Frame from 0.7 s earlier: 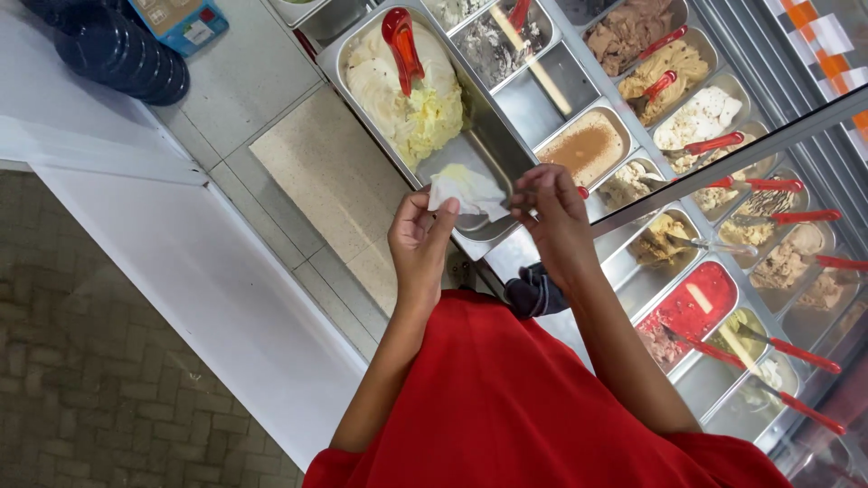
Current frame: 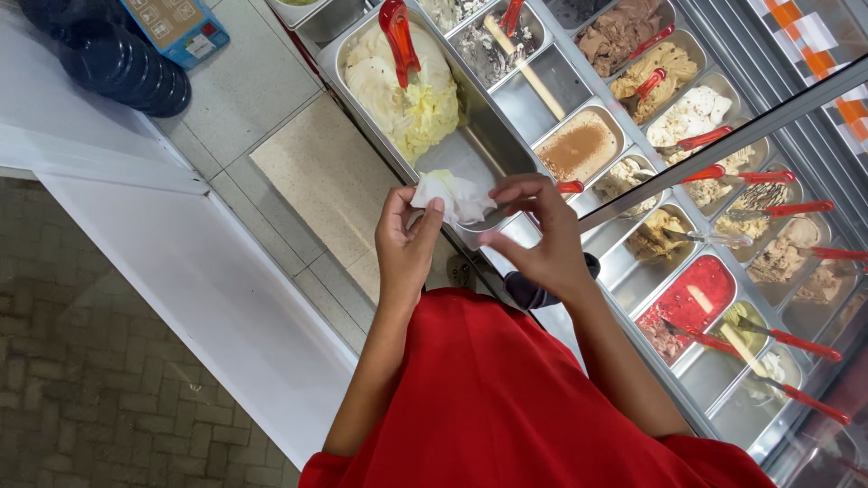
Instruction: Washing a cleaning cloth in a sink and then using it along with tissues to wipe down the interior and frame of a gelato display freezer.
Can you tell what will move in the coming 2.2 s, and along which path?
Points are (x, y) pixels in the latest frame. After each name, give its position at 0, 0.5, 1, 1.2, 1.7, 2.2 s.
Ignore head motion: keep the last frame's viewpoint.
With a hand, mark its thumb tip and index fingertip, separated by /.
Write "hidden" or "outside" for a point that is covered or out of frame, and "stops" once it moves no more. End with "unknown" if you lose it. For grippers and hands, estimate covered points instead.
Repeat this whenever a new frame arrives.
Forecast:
white tissue: (454, 197) (473, 209) (483, 226) (481, 248) (488, 191) (477, 116)
left hand: (441, 199)/(433, 203) (431, 203)/(421, 205) (471, 233)/(456, 220) (477, 237)/(458, 223) (451, 222)/(441, 203) (451, 214)/(430, 215)
right hand: (474, 233)/(494, 200) (513, 200)/(524, 195) (494, 203)/(504, 185) (486, 218)/(483, 210) (493, 195)/(491, 182) (497, 124)/(483, 128)

